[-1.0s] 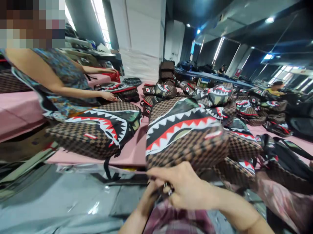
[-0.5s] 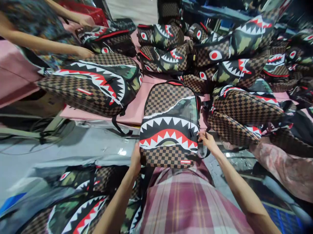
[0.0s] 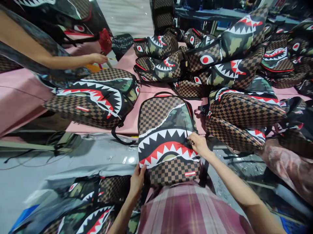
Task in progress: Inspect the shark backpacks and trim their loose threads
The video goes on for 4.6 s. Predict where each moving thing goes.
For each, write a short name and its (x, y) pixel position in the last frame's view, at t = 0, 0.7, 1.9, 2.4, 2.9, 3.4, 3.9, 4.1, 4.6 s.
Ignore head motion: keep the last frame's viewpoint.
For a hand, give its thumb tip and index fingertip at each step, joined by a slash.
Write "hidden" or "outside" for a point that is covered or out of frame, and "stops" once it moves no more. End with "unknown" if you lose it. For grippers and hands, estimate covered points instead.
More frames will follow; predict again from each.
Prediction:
checkered shark backpack: (167, 140) (173, 142) (175, 139) (175, 140) (172, 138) stops
small black thread snips: (190, 141) (202, 137) hidden hidden hidden (199, 127) stops
right hand: (191, 142)/(187, 142) (198, 139)/(197, 134) (193, 115)/(193, 115) (192, 116)/(192, 115) unknown

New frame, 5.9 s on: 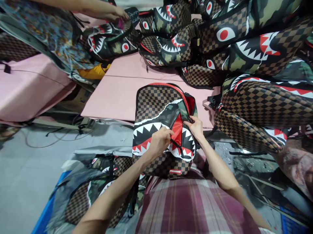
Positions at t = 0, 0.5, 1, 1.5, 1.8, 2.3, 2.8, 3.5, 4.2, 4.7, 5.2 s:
checkered shark backpack: (164, 130) (165, 131) (166, 131) (165, 131) (163, 128) (163, 132) (162, 133) (168, 137) (171, 137) (168, 135) (171, 139)
small black thread snips: hidden (198, 106) (200, 106) (197, 111) (206, 92) (204, 143) (200, 149) (211, 152) (186, 121) (186, 125) (187, 133)
left hand: (168, 134)/(173, 135) (180, 129)/(184, 129) (195, 112)/(195, 109) unknown
right hand: (185, 121)/(187, 116) (191, 107)/(194, 110) (192, 106)/(195, 111) (191, 111)/(193, 114) (192, 101)/(194, 98) (194, 146)/(193, 145) (194, 152)/(192, 152) (196, 153)/(195, 155) (189, 122)/(188, 122) (204, 131)/(201, 130) (195, 128)/(177, 118)

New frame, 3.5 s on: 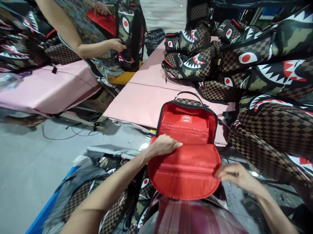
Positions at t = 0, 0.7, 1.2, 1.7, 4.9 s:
checkered shark backpack: (185, 150) (186, 149) (181, 146) (190, 152) (187, 133)
small black thread snips: (232, 174) (201, 134) (205, 140) (212, 150) hidden
left hand: (182, 144)/(175, 148) (178, 141)/(171, 147) (148, 132)/(155, 134) (162, 143)/(166, 147) (165, 153)/(165, 146)
right hand: (215, 172)/(213, 174) (205, 136)/(204, 135) (219, 147)/(215, 146) (221, 147)/(204, 134) unknown

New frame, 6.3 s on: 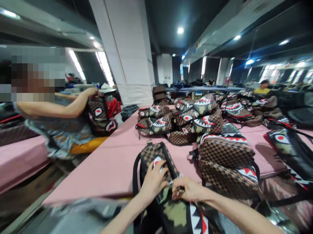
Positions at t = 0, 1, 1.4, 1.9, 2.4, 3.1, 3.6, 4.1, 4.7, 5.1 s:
checkered shark backpack: (169, 189) (173, 177) (172, 176) (173, 181) (161, 189) (156, 192) (157, 193) (157, 191) (161, 190) (161, 188)
small black thread snips: (180, 190) outside outside hidden hidden (177, 217) hidden hidden hidden hidden
left hand: (166, 179)/(167, 173) (192, 230)/outside (188, 226)/outside (162, 224)/(166, 231) (151, 233)/outside (148, 233)/outside (151, 232)/outside (146, 229)/(150, 232) outside outside
right hand: (172, 197)/(174, 199) (207, 220)/(209, 229) (204, 214)/(204, 221) (182, 223)/(181, 227) outside (174, 225)/(168, 209) (160, 218)/(171, 218) (166, 216)/(173, 220) (172, 215)/(177, 221) (168, 220)/(174, 227)

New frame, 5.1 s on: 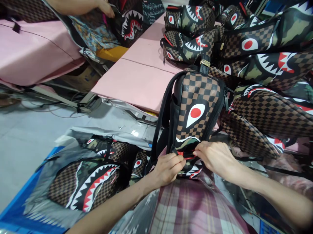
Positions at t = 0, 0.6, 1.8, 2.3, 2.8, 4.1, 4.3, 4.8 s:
checkered shark backpack: (193, 124) (193, 122) (174, 124) (153, 127) (186, 128) (185, 132) (190, 127) (187, 124)
small black thread snips: hidden hidden (219, 123) (218, 144) (217, 161) (200, 151) (201, 159) (195, 182)
left hand: (180, 164)/(186, 163) (179, 164)/(186, 163) (156, 136)/(156, 134) unknown
right hand: (196, 150)/(199, 155) (194, 151)/(198, 156) (223, 127)/(219, 118) (190, 123)/(186, 121) (212, 161)/(203, 155) (201, 150)/(190, 149) (200, 152)/(192, 151) (196, 164)/(189, 159)

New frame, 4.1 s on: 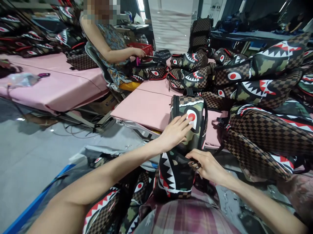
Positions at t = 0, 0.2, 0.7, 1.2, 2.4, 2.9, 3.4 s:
checkered shark backpack: (182, 146) (186, 141) (184, 139) (182, 135) (182, 138) (197, 108) (192, 104)
small black thread snips: (195, 164) (196, 171) (191, 195) (194, 184) (242, 141) (240, 113) (230, 115)
left hand: (186, 137)/(192, 129) (183, 160)/(178, 178) (181, 169)/(182, 164) (183, 166)/(185, 168) (182, 173)/(183, 184) (188, 144)/(186, 155) (184, 95)/(185, 93)
right hand: (196, 163)/(186, 161) (195, 165)/(188, 164) (192, 177)/(186, 172) (193, 173)/(183, 167) (223, 139)/(224, 131) (226, 110)/(229, 97) (220, 109)/(222, 94)

